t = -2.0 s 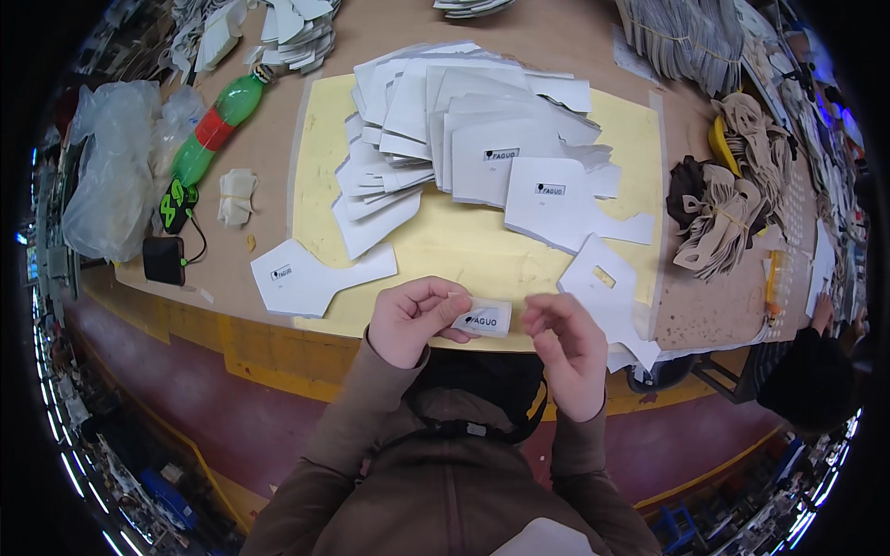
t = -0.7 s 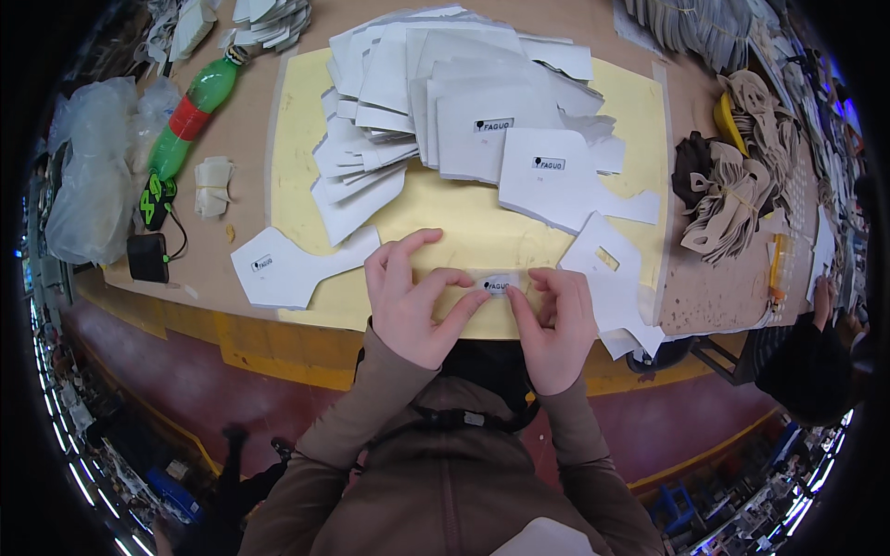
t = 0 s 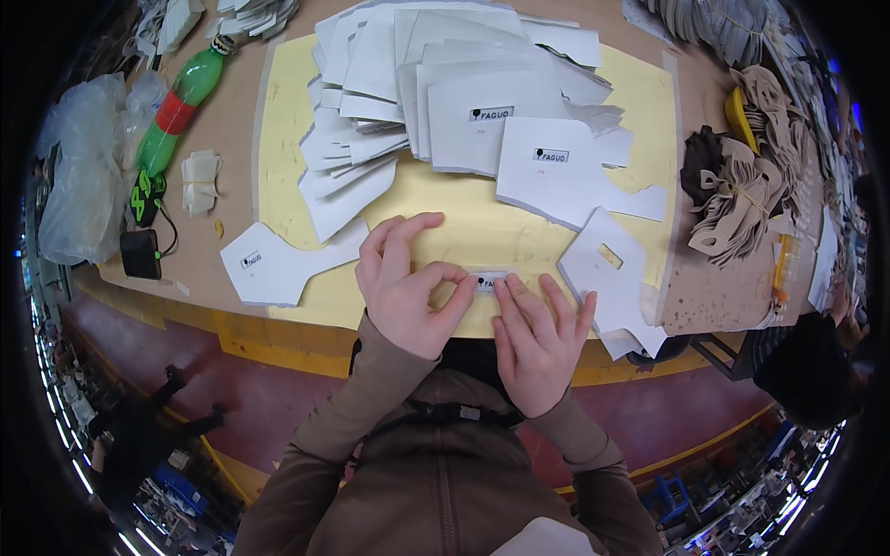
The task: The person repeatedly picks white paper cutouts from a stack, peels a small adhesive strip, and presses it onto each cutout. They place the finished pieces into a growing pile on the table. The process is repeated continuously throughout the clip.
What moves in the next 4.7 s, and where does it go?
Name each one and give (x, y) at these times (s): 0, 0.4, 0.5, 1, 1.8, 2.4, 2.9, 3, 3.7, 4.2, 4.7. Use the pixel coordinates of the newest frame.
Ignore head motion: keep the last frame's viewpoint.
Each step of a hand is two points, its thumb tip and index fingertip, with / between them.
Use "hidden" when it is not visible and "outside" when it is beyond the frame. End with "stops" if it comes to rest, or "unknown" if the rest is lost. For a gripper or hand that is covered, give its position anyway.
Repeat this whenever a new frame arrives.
white cutout with slot: (606, 265) (606, 265) (606, 265) (606, 265) (606, 265) (611, 270) (571, 320) (519, 311) (494, 300) stops
left hand: (463, 285)/(457, 283) (463, 283)/(455, 283) (463, 282)/(454, 284) (462, 282)/(453, 283) (455, 327)/(464, 307) (487, 338)/(505, 286) (459, 339)/(456, 289) (470, 326)/(469, 288) (462, 293)/(453, 284) stops
right hand: (500, 321)/(498, 285) (492, 320)/(494, 280) (490, 320)/(492, 279) (470, 325)/(481, 279) (518, 333)/(535, 295) (627, 290)/(648, 279) (613, 310)/(622, 294) (568, 304)/(579, 282) (535, 308)/(540, 293) stops

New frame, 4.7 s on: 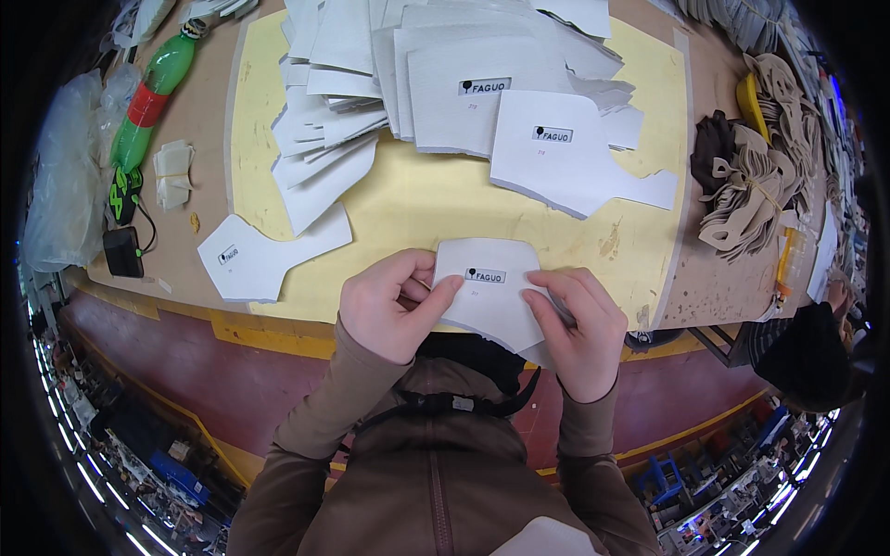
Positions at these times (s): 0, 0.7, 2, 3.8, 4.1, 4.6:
left hand: (453, 282)/(439, 277) (453, 281)/(439, 274) (455, 281)/(439, 273) (451, 329)/(478, 292) (452, 328)/(487, 285) (406, 302)/(417, 275)
right hand: (532, 293)/(536, 277) (531, 292)/(532, 277) (522, 314)/(513, 289) (511, 298)/(509, 271) (505, 290)/(502, 264) (567, 289)/(571, 264)

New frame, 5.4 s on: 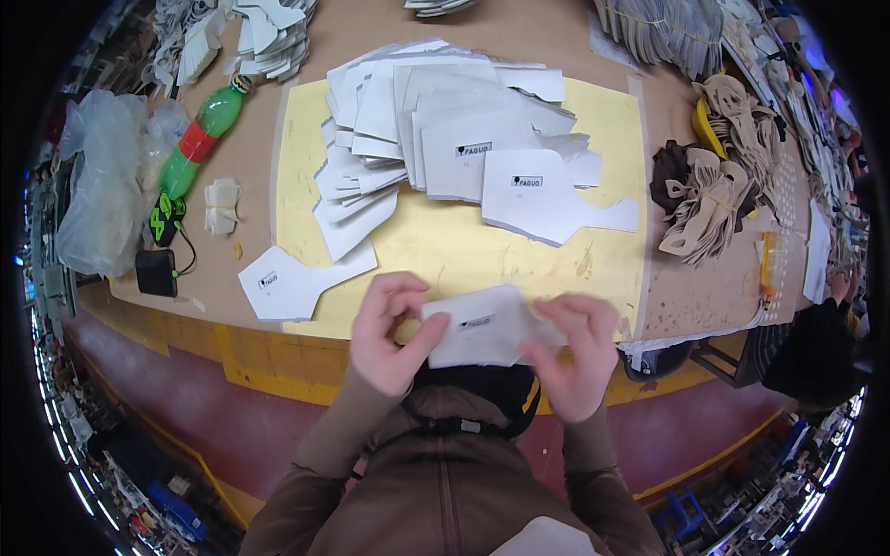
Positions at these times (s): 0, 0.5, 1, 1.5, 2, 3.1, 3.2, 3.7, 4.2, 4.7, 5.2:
small FAGUO logo label: (476, 321) (514, 274) (514, 262) (514, 262) hidden hidden hidden hidden hidden hidden hidden
white cutout with slot: (481, 329) (510, 282) (513, 265) (513, 263) (508, 259) (522, 272) (523, 271) (522, 277) (524, 277) (521, 271) (533, 360)
translucent backing sheet: hidden (437, 281) (442, 283) (468, 300) (488, 280) (511, 279) (512, 278) (516, 281) (520, 281) (520, 277) (532, 362)
left hand: (442, 317)/(426, 288) (402, 320)/(399, 290) (414, 274)/(404, 252) (471, 283)/(474, 273) (441, 279)/(446, 262) (465, 288)/(499, 242) (462, 285)/(500, 237) (485, 293)/(495, 255) (500, 305)/(506, 248) (506, 310)/(505, 249) (503, 373)/(538, 361)
right hand: (513, 345)/(538, 300) (549, 279)/(563, 243) (483, 302)/(480, 274) (483, 322)/(490, 270) (512, 284)/(536, 239) (544, 294)/(543, 277) (545, 292)/(544, 275) (541, 301)/(548, 280) (552, 304)/(560, 274) (523, 311)/(544, 261) (604, 346)/(598, 271)

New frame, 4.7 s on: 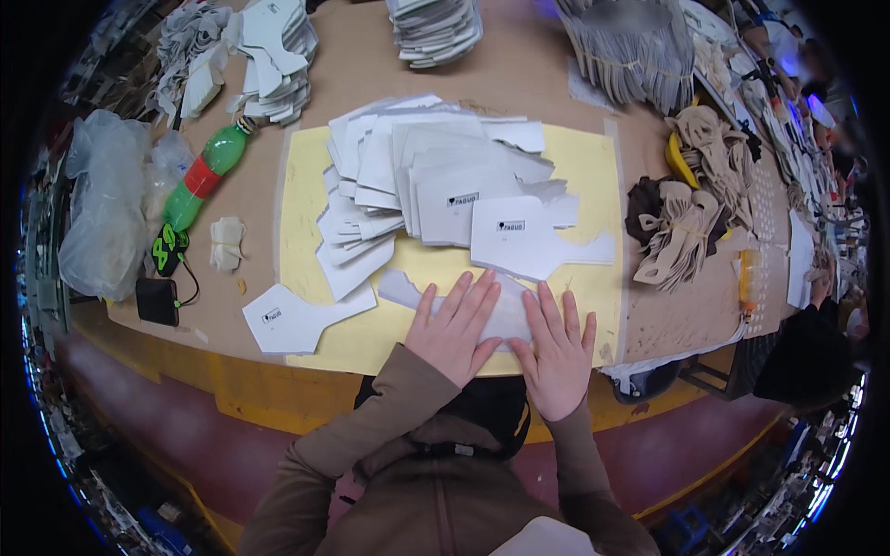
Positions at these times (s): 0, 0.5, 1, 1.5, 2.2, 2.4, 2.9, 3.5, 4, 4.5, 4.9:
small FAGUO logo label: hidden hidden (484, 335) (294, 300) (245, 310) stops
white cutout with slot: (508, 306) (521, 387) (491, 343) (305, 309) (253, 317) stops
white FAGUO cutout: (512, 236) (512, 236) (512, 236) (512, 236) (512, 236) (513, 238) (496, 326) (484, 355) (459, 312) stops
translucent backing sheet: (506, 311) (520, 389) hidden hidden hidden hidden hidden hidden hidden hidden hidden
left hand: (494, 343)/(492, 286) (493, 401)/(525, 387) (457, 359)/(456, 350) (285, 321)/(240, 304) (220, 326)/(185, 315) (224, 315)/(200, 302) (458, 332)/(447, 276) (454, 355)/(449, 312) (440, 359)/(446, 321) (443, 357)/(457, 314) (432, 357)/(452, 317)
right hand: (510, 343)/(528, 295) (585, 370)/(577, 303) (526, 355)/(530, 343) (533, 327)/(523, 302) (536, 265)/(554, 222) (533, 267)/(556, 223) (525, 323)/(538, 332) (512, 345)/(509, 345) (484, 352)/(478, 320) (476, 347)/(473, 311) (501, 240)/(520, 196)

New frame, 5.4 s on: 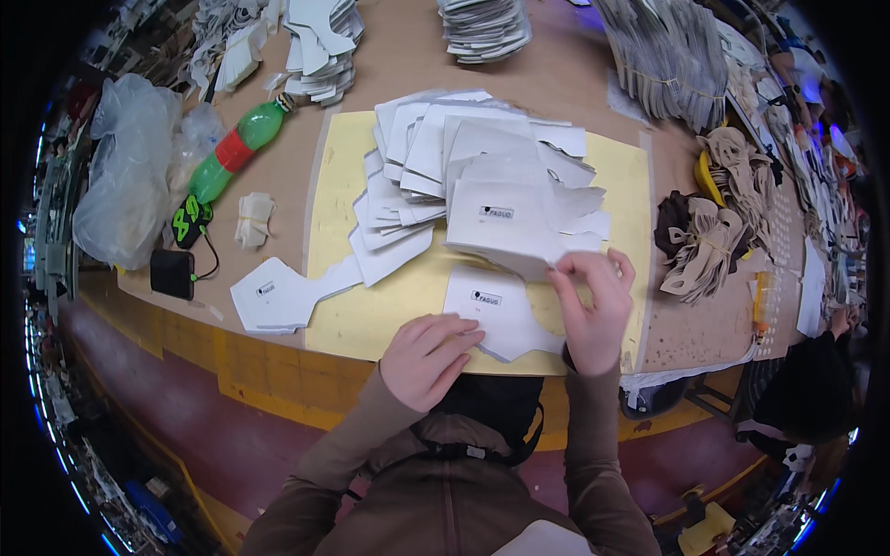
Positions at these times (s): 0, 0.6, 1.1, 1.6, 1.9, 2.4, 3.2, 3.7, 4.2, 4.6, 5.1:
white FAGUO cutout: (489, 311) (489, 311) (489, 311) (489, 311) (493, 311) (495, 310) (490, 345) hidden hidden hidden hidden
white FAGUO cutout: (501, 227) (507, 255) (507, 255) (507, 255) (507, 254) (633, 247) (496, 311) stops
left hand: (457, 361)/(478, 335) (468, 358)/(481, 320) (471, 355)/(484, 307) (472, 349)/(480, 299) (459, 323)/(449, 273) (461, 326)/(468, 291) (437, 327)/(443, 300) (467, 343)/(486, 310) (469, 343)/(490, 304) (470, 338)/(488, 305) (468, 339)/(487, 315)
right hand: (550, 282)/(562, 268) (518, 349)/(515, 319) (505, 345)/(501, 310) (523, 337)/(522, 301) (541, 285)/(553, 263) (640, 293)/(654, 277) (531, 313)/(534, 291) (511, 340)/(510, 311) (510, 337)/(507, 308) (519, 338)/(515, 314) (517, 335)/(522, 312)

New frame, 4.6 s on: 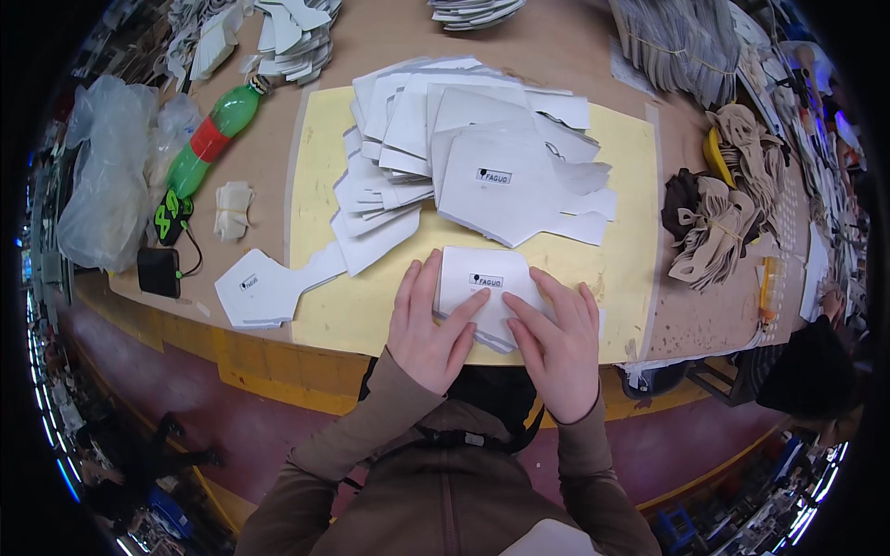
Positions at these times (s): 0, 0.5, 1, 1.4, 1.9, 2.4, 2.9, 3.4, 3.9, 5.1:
white FAGUO cutout: hidden hidden (491, 294) (514, 313) (237, 276) stops
white FAGUO cutout: (488, 293) (491, 294) (618, 381) (672, 330) (611, 301) (516, 310) (543, 315) (529, 317) (516, 314) (441, 277)
left hand: (465, 325)/(484, 291) (463, 327)/(482, 301) (455, 309)/(424, 259) (475, 329)/(455, 287) (185, 325)/(161, 322) (474, 317)/(479, 287) (497, 348)/(521, 330) (475, 352)/(506, 336) (479, 349)/(488, 331) (385, 298)/(375, 288)
right hand: (517, 325)/(513, 300) (515, 322)/(521, 298) (630, 371)/(639, 359) (696, 335)/(699, 316) (641, 309)/(641, 280) (550, 312)/(565, 290) (535, 338)/(529, 339) (520, 343)/(514, 344) (502, 345)/(499, 342) (421, 331)/(424, 327)

